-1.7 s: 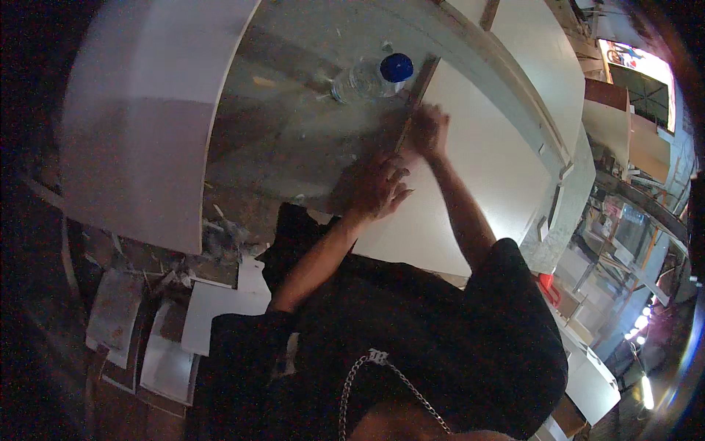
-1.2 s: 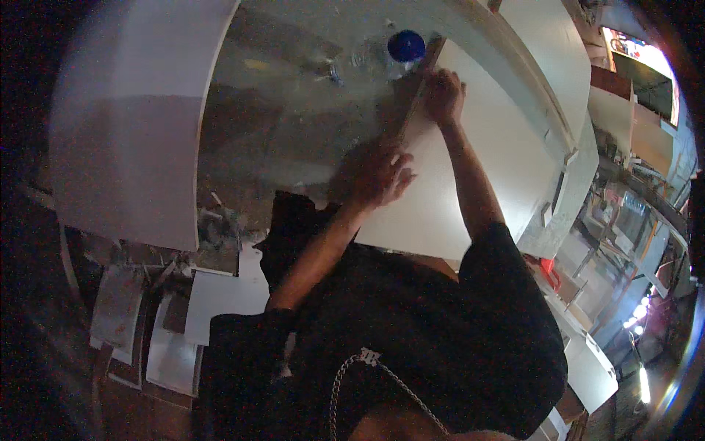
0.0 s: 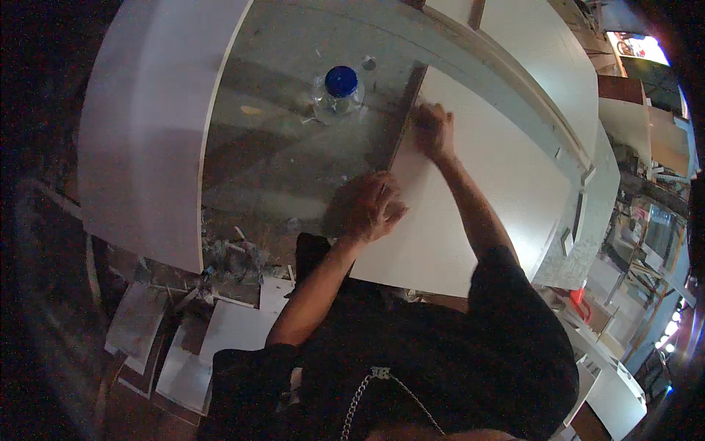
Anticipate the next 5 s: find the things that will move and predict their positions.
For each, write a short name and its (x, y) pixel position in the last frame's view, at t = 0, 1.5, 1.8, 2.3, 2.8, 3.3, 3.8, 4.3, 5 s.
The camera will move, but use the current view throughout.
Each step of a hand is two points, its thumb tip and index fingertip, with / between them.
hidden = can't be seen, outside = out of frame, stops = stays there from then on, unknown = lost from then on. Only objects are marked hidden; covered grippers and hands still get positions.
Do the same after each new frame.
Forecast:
clear plastic bottle with blue cap: (338, 95) (338, 95) (338, 95) (364, 73) (374, 54) (328, 62) (312, 67) stops
small wad of cloth: hidden hidden (468, 98) (461, 130) hidden hidden hidden hidden hidden
left hand: (403, 210)/(399, 193) (403, 196)/(388, 167) (371, 91)/(321, 48) (357, 88)/(378, 61) (369, 75)/(353, 39) (348, 69)/(302, 43) (409, 207)/(383, 169) (409, 207)/(391, 173) (380, 196)/(356, 164)
right hand: (416, 120)/(420, 120) (437, 69)/(441, 72) (471, 87)/(467, 90) (452, 122)/(455, 112) (439, 99)/(450, 78) (490, 139)/(502, 126) (433, 95)/(444, 74) (529, 160)/(530, 158) (549, 175)/(551, 163)

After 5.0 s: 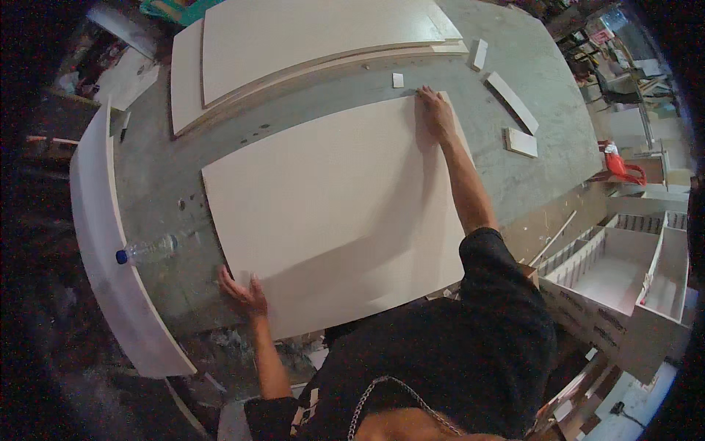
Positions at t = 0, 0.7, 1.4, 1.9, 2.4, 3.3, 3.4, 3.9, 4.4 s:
small wad of cloth: hidden (407, 94) (421, 91) (407, 92) (457, 91) (416, 111) hidden hidden hidden
left hand: (252, 274)/(222, 266) (443, 209)/(418, 180) (439, 202)/(413, 175) (441, 201)/(416, 174) (440, 199)/(416, 173) (439, 195)/(412, 174) (433, 199)/(407, 176) (281, 290)/(247, 295) (265, 291)/(242, 290)
right hand: (427, 103)/(417, 90) (399, 102)/(403, 99) (412, 98)/(416, 95) (400, 99)/(403, 93) (448, 96)/(452, 94) (419, 116)/(419, 114) (414, 118)/(413, 115) (309, 122)/(314, 118) (211, 164)/(209, 160)

